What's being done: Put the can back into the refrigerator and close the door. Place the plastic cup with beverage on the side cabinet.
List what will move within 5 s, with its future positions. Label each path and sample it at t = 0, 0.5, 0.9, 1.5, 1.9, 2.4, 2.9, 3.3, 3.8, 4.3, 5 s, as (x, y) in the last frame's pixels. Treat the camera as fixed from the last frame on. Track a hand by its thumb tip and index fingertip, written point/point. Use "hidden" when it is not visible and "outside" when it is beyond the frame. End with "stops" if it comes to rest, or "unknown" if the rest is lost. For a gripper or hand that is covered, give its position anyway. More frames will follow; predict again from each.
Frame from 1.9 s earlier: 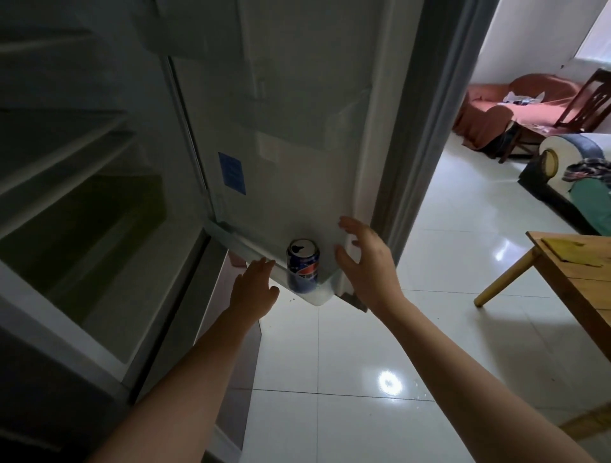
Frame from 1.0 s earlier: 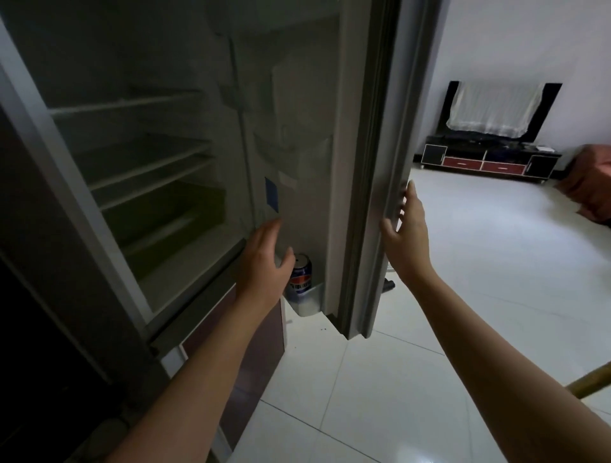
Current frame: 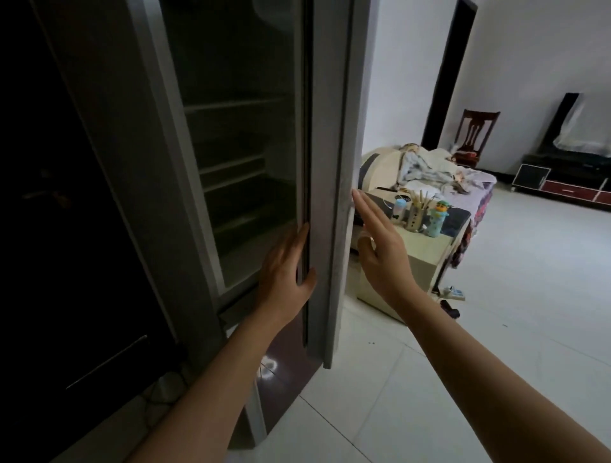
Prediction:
maroon upper refrigerator door: (329, 167) (284, 150) (263, 142) (255, 141) (255, 144) (261, 176) (261, 176) (261, 176) hidden hidden hidden
left hand: (319, 268)/(305, 220) (227, 241)/(211, 202) (181, 217)/(161, 185) (179, 214)/(164, 177) (182, 216)/(165, 178) (180, 253)/(180, 231) (280, 330)/(284, 304) (384, 386)/(389, 356) outside outside unknown
right hand: (363, 236)/(355, 189) (275, 212)/(274, 169) (233, 202)/(229, 161) (219, 198)/(211, 159) (221, 199)/(211, 159) (248, 245)/(248, 217) (383, 366)/(387, 334) outside outside unknown

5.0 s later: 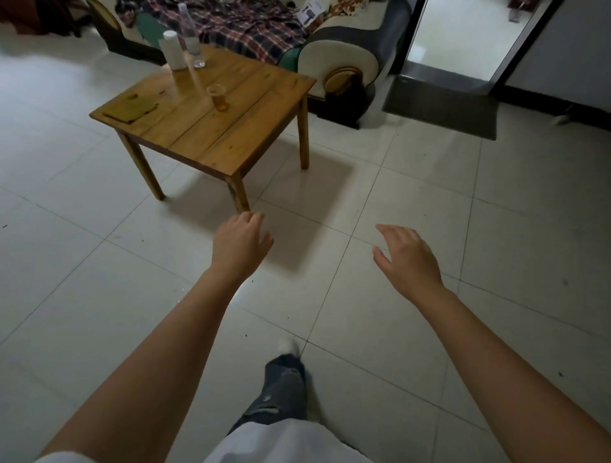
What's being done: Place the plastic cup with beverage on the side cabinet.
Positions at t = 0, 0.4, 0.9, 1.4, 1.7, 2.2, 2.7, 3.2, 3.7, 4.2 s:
left hand: (270, 231)/(263, 214) (298, 168)/(293, 155) (317, 111)/(313, 100) (327, 70)/(320, 62) (311, 61)/(302, 56) (261, 53)/(249, 53) (243, 60)/(229, 62) (235, 83)/(219, 85) (236, 117)/(219, 118) (237, 118)/(219, 118)
right hand: (376, 246)/(379, 225) (377, 172)/(379, 157) (384, 108)/(386, 99) (384, 59)/(381, 52) (360, 41)/(356, 34) (297, 27)/(290, 23) (266, 31)/(255, 28) (245, 62)/(233, 57) (230, 93)/(215, 84) (223, 98)/(209, 88)

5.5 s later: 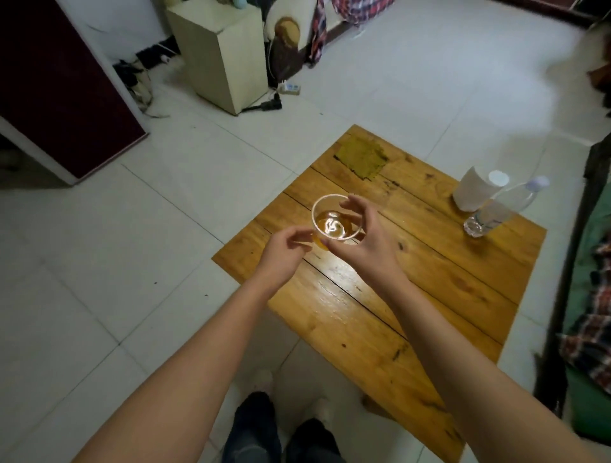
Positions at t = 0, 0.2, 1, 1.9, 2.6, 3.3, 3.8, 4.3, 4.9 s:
clear plastic cup of amber drink: (334, 221) (288, 222) outside outside outside outside outside outside outside
left hand: (302, 248)/(316, 229) (258, 258)/(273, 233) outside outside outside (13, 11)/outside outside outside outside
right hand: (317, 241)/(344, 196) (268, 247)/(294, 192) outside outside outside outside outside outside outside

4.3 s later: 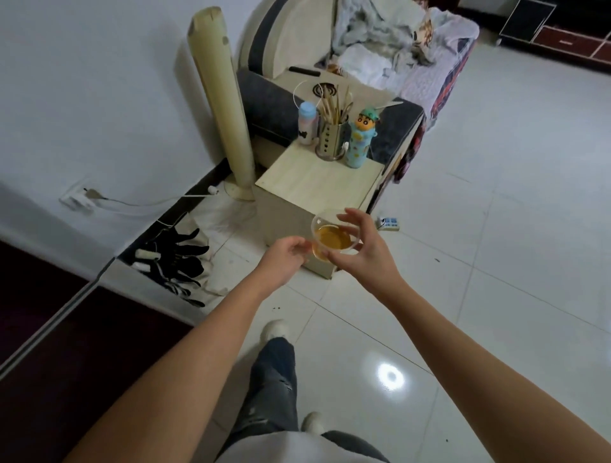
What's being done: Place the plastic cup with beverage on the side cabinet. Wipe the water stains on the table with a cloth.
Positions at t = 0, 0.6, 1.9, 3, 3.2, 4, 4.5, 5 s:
clear plastic cup of amber drink: (334, 235) (318, 141) (323, 177) (323, 181) (323, 181) (323, 181) (323, 181) hidden
left hand: (301, 256)/(313, 244) (297, 165)/(308, 160) (309, 193)/(314, 184) (302, 174)/(307, 163) (310, 147)/(317, 134) (400, 148)/(407, 132) (464, 240)/(486, 230) (520, 422)/(563, 425)
right hand: (319, 251)/(343, 209) (305, 148)/(331, 129) (315, 183)/(330, 169) (343, 173)/(350, 163) (361, 152)/(365, 141) (445, 186)/(460, 172) (493, 329)/(527, 332) outside

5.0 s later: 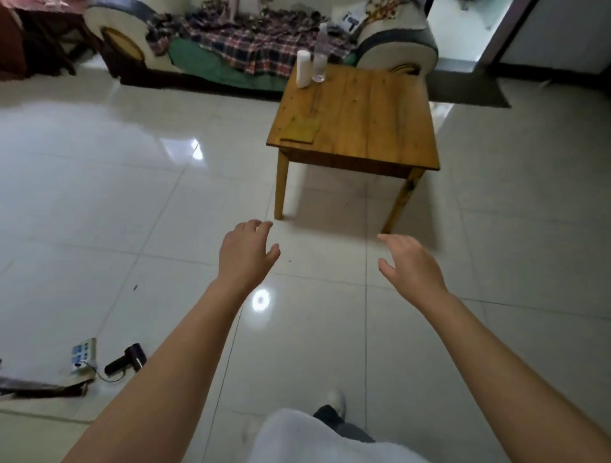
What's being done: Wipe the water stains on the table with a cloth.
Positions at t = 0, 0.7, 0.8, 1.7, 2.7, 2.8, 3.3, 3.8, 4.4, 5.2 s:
left hand: (276, 240)/(268, 218) (416, 232)/(413, 210) (427, 232)/(424, 211) (494, 133)/(494, 120) (517, 77)/(508, 71) (508, 71)/(498, 65) (460, 47)/(448, 43) (435, 47)/(421, 47) (430, 61)/(419, 64) (369, 124)/(357, 128)
right hand: (381, 256)/(381, 233) (529, 285)/(535, 265) (539, 285)/(545, 266) (583, 162)/(587, 153) (584, 83)/(578, 77) (572, 72)/(566, 66) (501, 37)/(493, 30) (451, 27)/(440, 24) (425, 38)/(415, 38) (369, 99)/(357, 101)

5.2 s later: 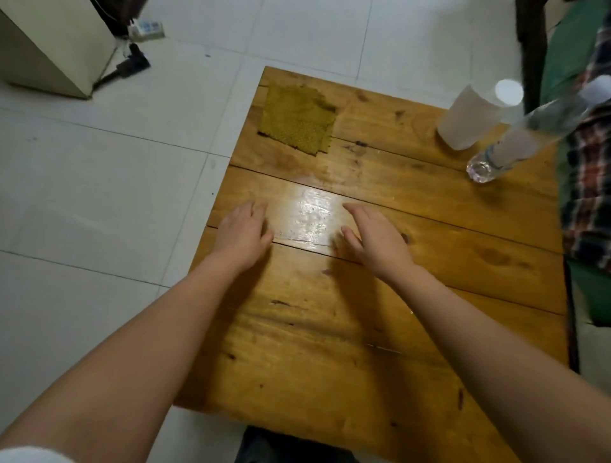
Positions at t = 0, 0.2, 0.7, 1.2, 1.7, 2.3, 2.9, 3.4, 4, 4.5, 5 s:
mustard yellow cloth: (298, 118) (298, 118) (297, 119) (297, 123) (308, 172) (394, 260) (445, 274) (425, 268) (442, 256) (443, 307) (443, 317)
left hand: (272, 226)/(264, 197) (269, 187)/(258, 164) (269, 127)/(257, 119) (272, 130)/(268, 128) (289, 185)/(281, 170) (379, 260)/(373, 247) (428, 269)/(422, 253) (389, 258)/(383, 237) (351, 269)/(351, 245) (351, 273)/(350, 249) (336, 298)/(339, 271)
right hand: (343, 226)/(344, 203) (327, 182)/(334, 166) (314, 139)/(330, 139) (318, 141)/(320, 141) (337, 185)/(338, 186) (442, 277)/(442, 270) (483, 302)/(482, 295) (452, 283)/(450, 252) (421, 267)/(421, 240) (416, 321)/(422, 289) (429, 323)/(443, 296)

